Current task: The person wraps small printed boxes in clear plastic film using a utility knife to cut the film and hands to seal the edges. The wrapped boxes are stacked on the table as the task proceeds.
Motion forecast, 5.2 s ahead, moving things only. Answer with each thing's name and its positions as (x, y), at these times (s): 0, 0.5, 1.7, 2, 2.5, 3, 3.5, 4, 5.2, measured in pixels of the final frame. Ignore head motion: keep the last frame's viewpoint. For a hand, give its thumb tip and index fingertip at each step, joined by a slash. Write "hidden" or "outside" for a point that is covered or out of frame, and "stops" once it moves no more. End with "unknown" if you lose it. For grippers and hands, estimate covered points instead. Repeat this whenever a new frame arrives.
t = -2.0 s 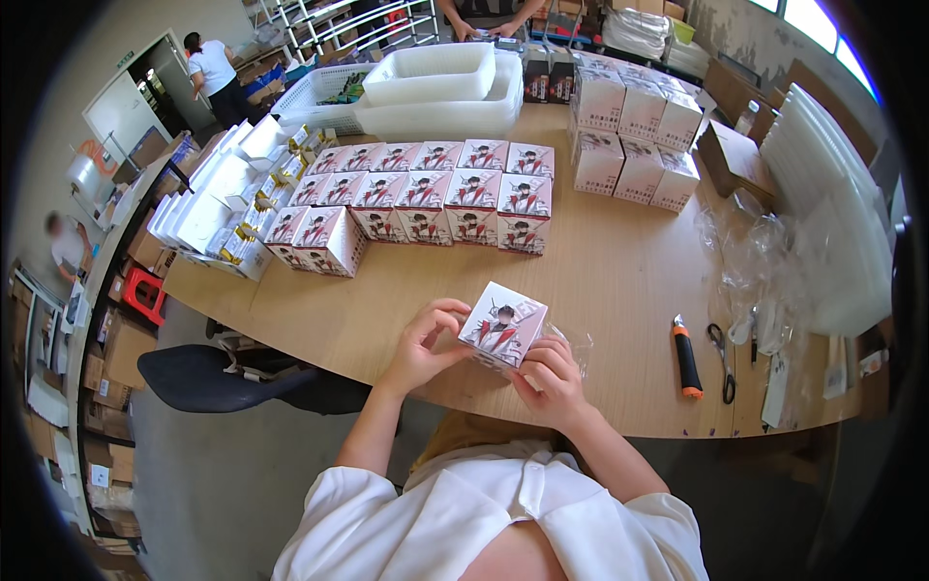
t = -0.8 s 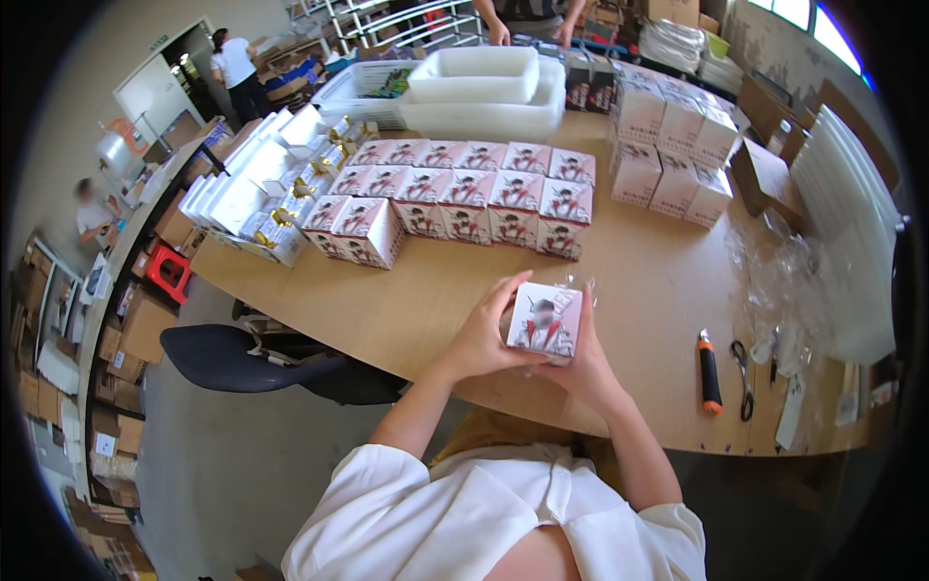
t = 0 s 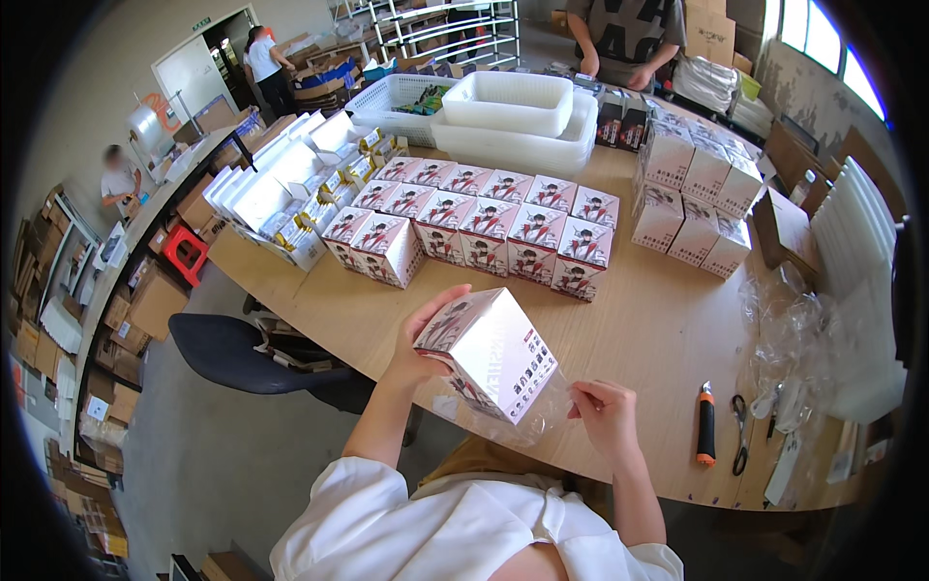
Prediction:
pink printed box: (491, 353) (425, 289) (426, 256) stops
pink printed box: (656, 219) (656, 219) (656, 219) (656, 219) (656, 219) (656, 219) (657, 214) (661, 219) (577, 385)
clear plastic film: (525, 411) (578, 412) (787, 345) (825, 335) hidden hidden hidden hidden hidden
left hand: (451, 375)/(461, 286) (430, 310)/(399, 252) (490, 288)/(489, 257) (517, 307)/(523, 282) (520, 322)/(525, 302) (517, 321)/(522, 310) (524, 321)/(527, 307) (527, 313)/(530, 301) (551, 399)/(552, 352)
right hand: (577, 393)/(571, 392) (628, 399)/(625, 395) (773, 363)/(780, 343) (845, 351)/(860, 343) (791, 244)/(805, 223) (643, 153)/(671, 125) (648, 207)/(683, 191) (654, 235)/(679, 214) (700, 431)/(720, 404)

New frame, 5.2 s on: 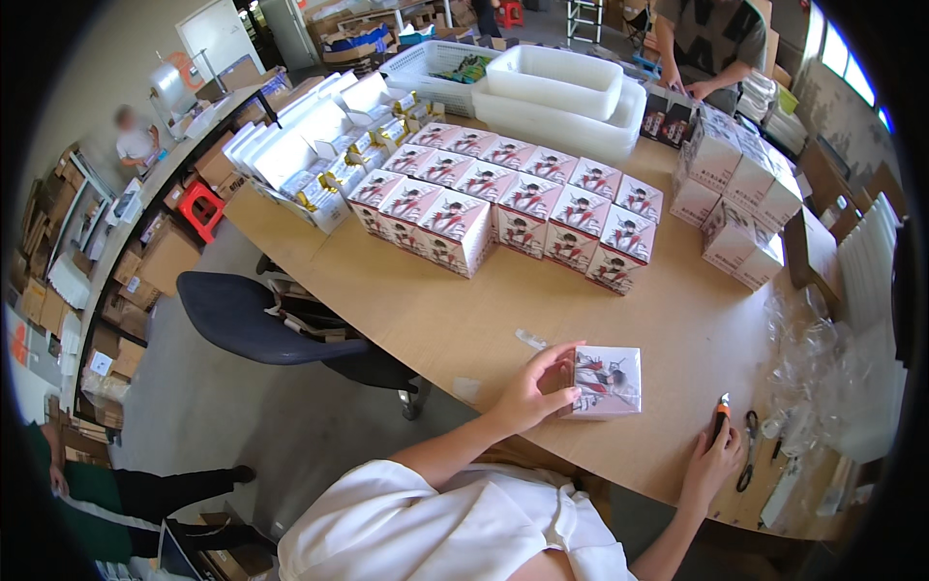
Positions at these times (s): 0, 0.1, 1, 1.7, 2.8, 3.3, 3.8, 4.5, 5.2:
orange and black utility knife: (718, 423) (719, 426) (660, 406) (664, 406) (613, 385) (680, 425) (716, 414) (714, 423) (714, 423)
left hand: (576, 393)/(581, 344) (572, 391)/(580, 346) (584, 407)/(565, 345) (569, 386)/(581, 334) (571, 383)/(582, 332) (575, 382)/(585, 330) (581, 397)/(596, 326) (580, 383)/(587, 323) (587, 365)/(585, 328)
right hand: (710, 440)/(733, 416) (712, 445)/(734, 422) (650, 418)/(659, 394) (663, 427)/(669, 397) (628, 408)/(617, 387) (686, 445)/(676, 425) (711, 435)/(722, 408) (586, 396)/(622, 353) (592, 380)/(629, 344)

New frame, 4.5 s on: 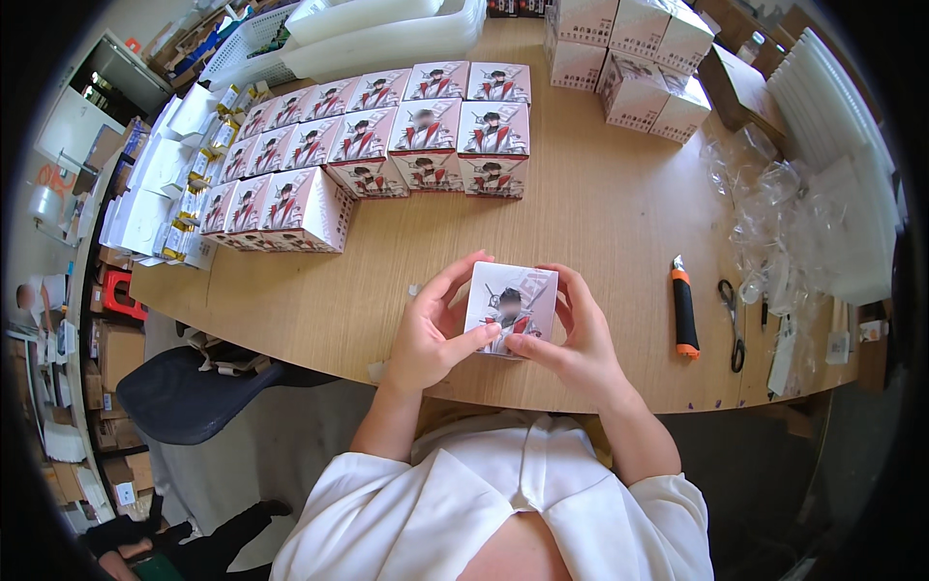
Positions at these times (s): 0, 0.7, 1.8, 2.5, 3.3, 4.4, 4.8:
pink printed box: (509, 309) (507, 309) (516, 302) (509, 308) (482, 302) (439, 311) (469, 310)
clear plastic film: (509, 309) (507, 309) (523, 298) (552, 308) (539, 301) (524, 322) (513, 326)
left hand: (496, 331)/(480, 255) (498, 305)/(480, 261) (532, 344)/(473, 266) (520, 365)/(468, 269) (489, 353)/(443, 253) (381, 347)/(392, 262) (414, 364)/(401, 257)
right hand: (509, 343)/(538, 273) (508, 323)/(540, 263) (558, 285)/(551, 258) (566, 290)/(560, 278) (578, 293)/(585, 303) (581, 323)/(593, 325) (558, 319)/(518, 280)

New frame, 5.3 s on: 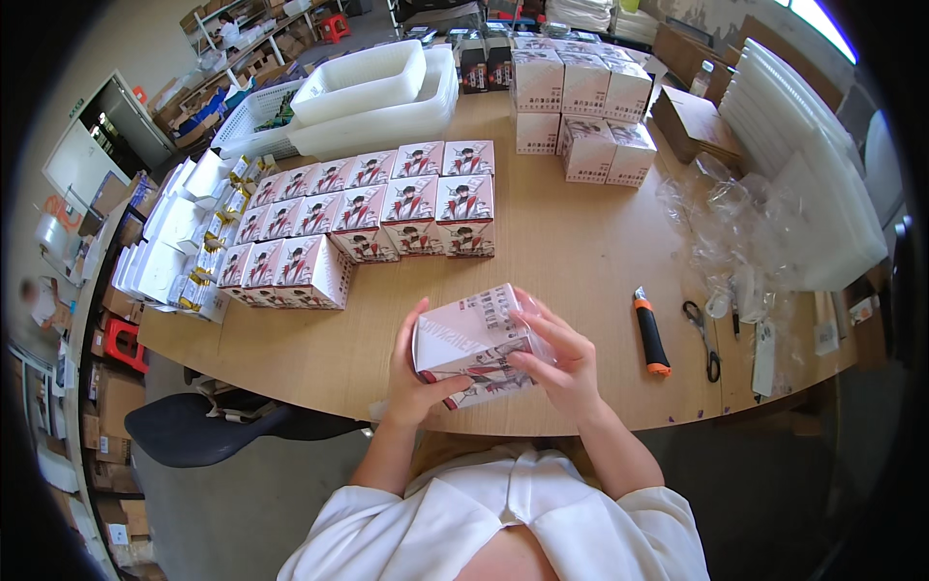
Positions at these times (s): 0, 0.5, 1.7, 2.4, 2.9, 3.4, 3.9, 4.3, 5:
pink printed box: (479, 346) (458, 340) (356, 266) stops
pink printed box: (588, 151) (588, 151) (588, 151) (588, 151) (588, 151) (582, 144) (572, 180) (515, 360) (513, 359)
clear plastic film: (512, 347) (513, 325) (612, 324) (683, 275) hidden hidden hidden hidden hidden
clear plastic film: hidden hidden hidden hidden hidden (587, 147) (577, 181) (517, 358) (516, 358)
left hand: (472, 382)/(426, 302) (465, 386)/(398, 321) (367, 292)/(364, 260) (389, 300)/(394, 283) (398, 318)/(403, 310) (394, 327)/(400, 318) (395, 312)/(397, 305) (489, 365)/(477, 304) (472, 369)/(491, 314)
right hand: (510, 358)/(513, 316) (541, 324)/(543, 328) (630, 324)/(629, 311) (708, 251)/(749, 228) (549, 107)/(556, 56) (570, 157)/(601, 131) (569, 201)/(607, 161) (526, 396)/(549, 328) (650, 351)/(642, 320)

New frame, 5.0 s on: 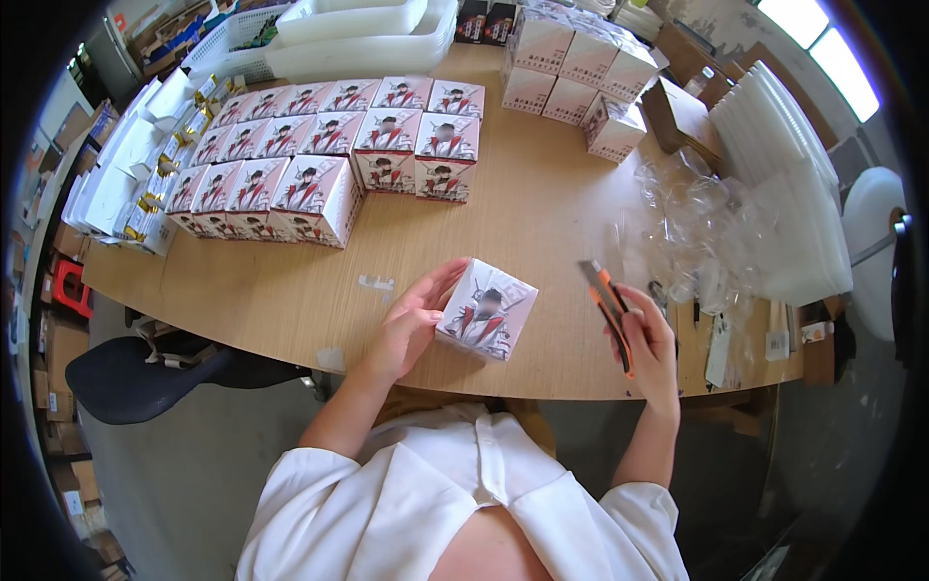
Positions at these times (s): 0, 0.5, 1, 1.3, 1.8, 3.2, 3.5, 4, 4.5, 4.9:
orange and black utility knife: (613, 312) (505, 331) (492, 327) (528, 342) (641, 260) (609, 309) stops
left hand: (438, 318)/(461, 261) (453, 318)/(471, 261) (455, 317)/(473, 263) (454, 322)/(473, 264) (465, 338)/(454, 257) (475, 320)/(456, 246) (482, 333)/(465, 261) (481, 306)/(462, 258) (495, 363)/(426, 260) (493, 360)/(461, 277)
right hand: (620, 322)/(616, 290) (525, 349)/(503, 323) (517, 353)/(491, 326) (546, 360)/(517, 341) (659, 298)/(645, 253) (488, 310)/(502, 279) (486, 314)/(499, 271) (485, 301)/(504, 279) (484, 332)/(488, 254) (524, 288)/(515, 262)

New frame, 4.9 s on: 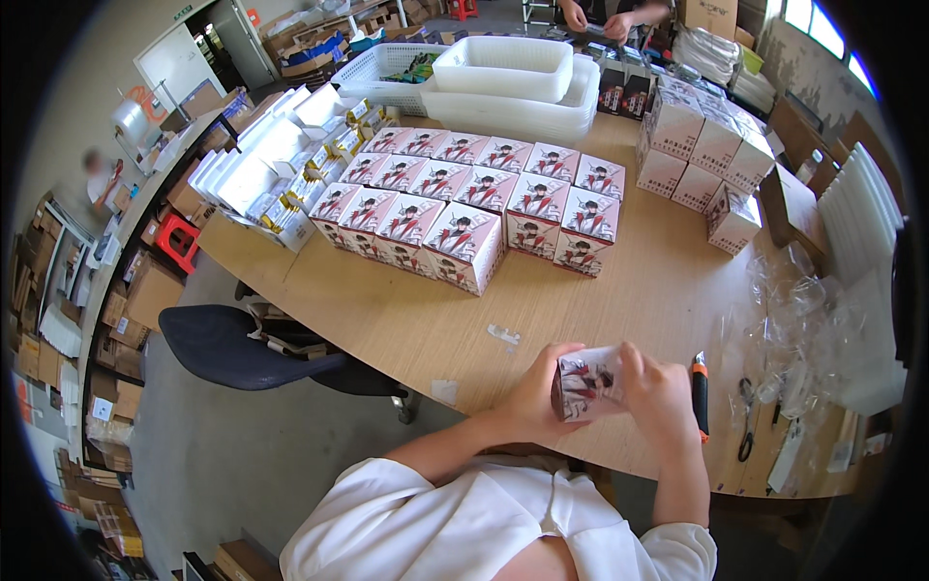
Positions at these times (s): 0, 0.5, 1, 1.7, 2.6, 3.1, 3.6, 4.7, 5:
pink printed box: (592, 383) (559, 381) (571, 382) (556, 360) (509, 383) (574, 347) (549, 333) (532, 339) (524, 277)
clear plastic film: (598, 381) (609, 370) (605, 387) (595, 376) (596, 369) (602, 368) (589, 356) (670, 386) (668, 389)
left hand: (588, 426)/(579, 346) (545, 417)/(558, 336) (586, 423)/(598, 356) (577, 397)/(526, 315) (438, 370)/(519, 309) (589, 390)/(541, 297) (555, 364)/(506, 281) (515, 370)/(545, 322) (502, 297)/(528, 266)
right hand: (632, 367)/(629, 342) (651, 364)/(645, 353) (602, 387)/(604, 403) (590, 381)/(597, 365) (604, 414)/(613, 353) (565, 389)/(600, 374) (571, 403)/(616, 356) (706, 378)/(696, 381) (699, 380)/(692, 378)

